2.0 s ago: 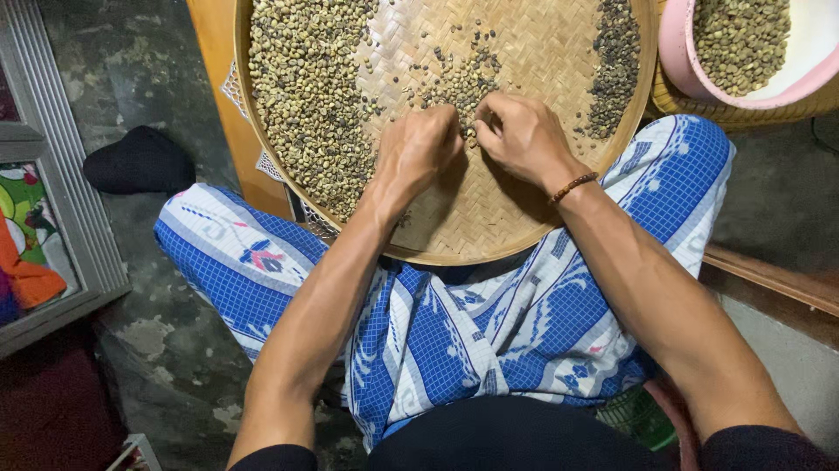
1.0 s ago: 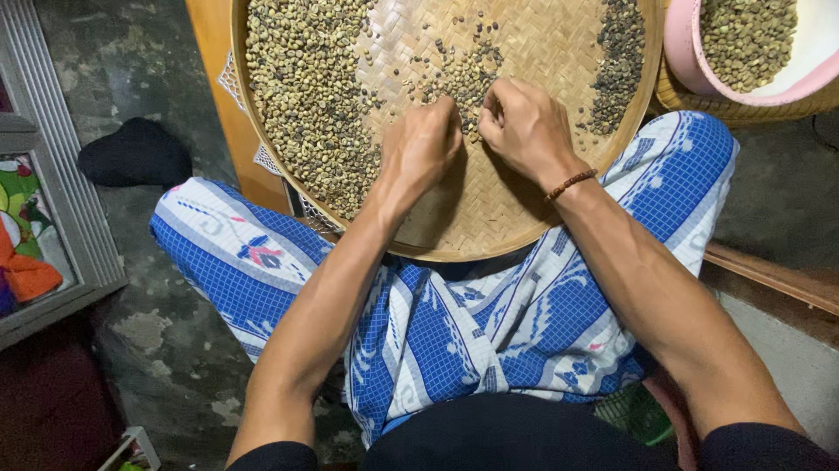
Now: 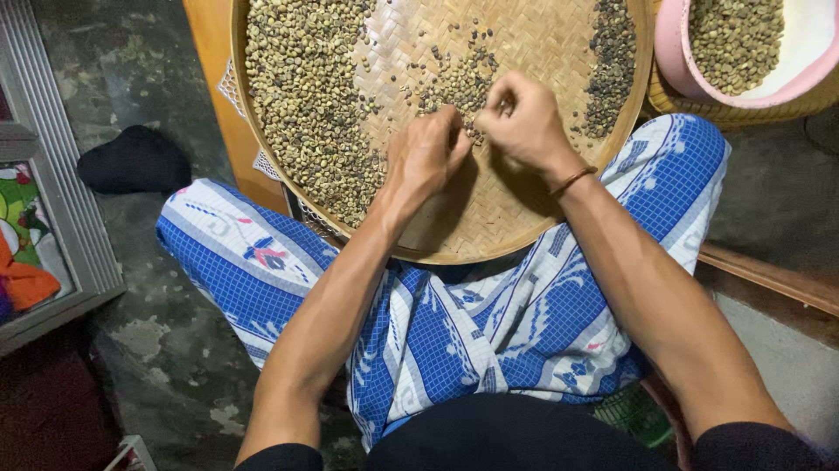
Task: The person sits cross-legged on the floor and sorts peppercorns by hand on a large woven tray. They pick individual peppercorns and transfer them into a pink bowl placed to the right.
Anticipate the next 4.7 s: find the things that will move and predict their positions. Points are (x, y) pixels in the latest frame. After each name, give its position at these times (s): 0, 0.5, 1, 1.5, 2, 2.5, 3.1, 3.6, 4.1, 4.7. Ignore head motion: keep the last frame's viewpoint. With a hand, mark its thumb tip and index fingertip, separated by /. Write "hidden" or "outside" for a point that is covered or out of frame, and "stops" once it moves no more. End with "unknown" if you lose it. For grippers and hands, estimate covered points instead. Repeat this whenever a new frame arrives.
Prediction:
left hand: (458, 132)/(454, 134) (391, 79)/(394, 89) (425, 111)/(420, 111) (395, 89)/(398, 90) (427, 122)/(425, 116) (433, 118)/(424, 116) (397, 90)/(398, 94) (438, 122)/(432, 118) (419, 106)/(413, 103) (423, 110)/(426, 121)
right hand: (486, 111)/(492, 108) (454, 119)/(440, 101) (474, 105)/(473, 104) (445, 109)/(449, 101) (459, 120)/(453, 117) (474, 106)/(472, 104) (456, 127)/(463, 122) (466, 119)/(471, 109) (454, 122)/(462, 116) (472, 111)/(472, 108)

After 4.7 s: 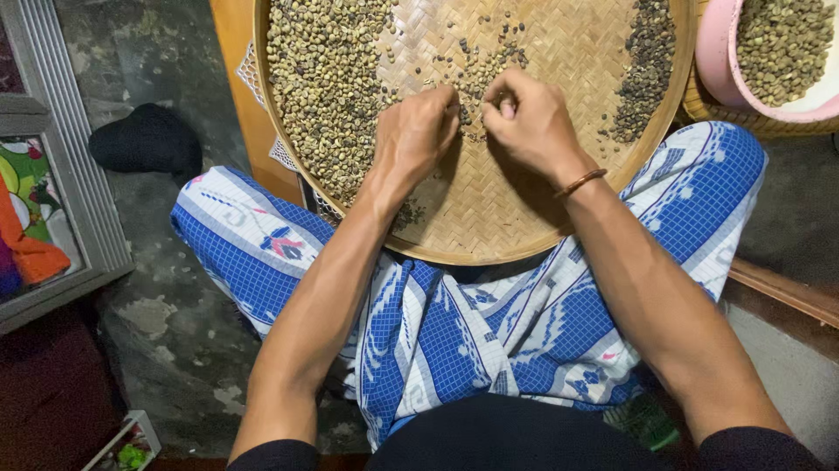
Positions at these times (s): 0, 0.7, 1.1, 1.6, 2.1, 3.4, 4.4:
small handful of pale peppercorns: (425, 100) (429, 96) (431, 99) (433, 103) (397, 88) hidden hidden
small handful of pale peppercorns: (506, 105) (517, 103) (524, 101) (517, 101) (511, 101) hidden hidden
left hand: (444, 104)/(446, 115) (445, 95)/(448, 87) (453, 103)/(453, 107) (457, 104)/(459, 101) (431, 78)/(427, 82) (444, 99)/(435, 103) (442, 107)/(435, 103)
right hand: (494, 107)/(494, 104) (475, 108)/(483, 104) (527, 81)/(534, 78) (486, 109)/(492, 103) (509, 73)/(511, 76) (510, 63)/(514, 68) (473, 85)/(478, 84)

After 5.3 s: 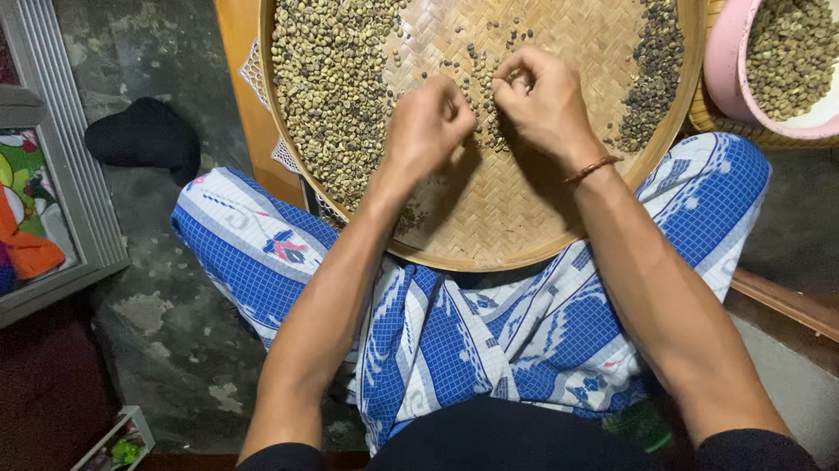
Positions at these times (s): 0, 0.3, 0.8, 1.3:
left hand: (457, 108)/(457, 113) (425, 71)/(426, 69) (444, 99)/(442, 109) (430, 62)/(429, 67)
right hand: (503, 84)/(503, 82) (491, 89)/(495, 86) (487, 83)/(488, 81) (465, 91)/(471, 79)

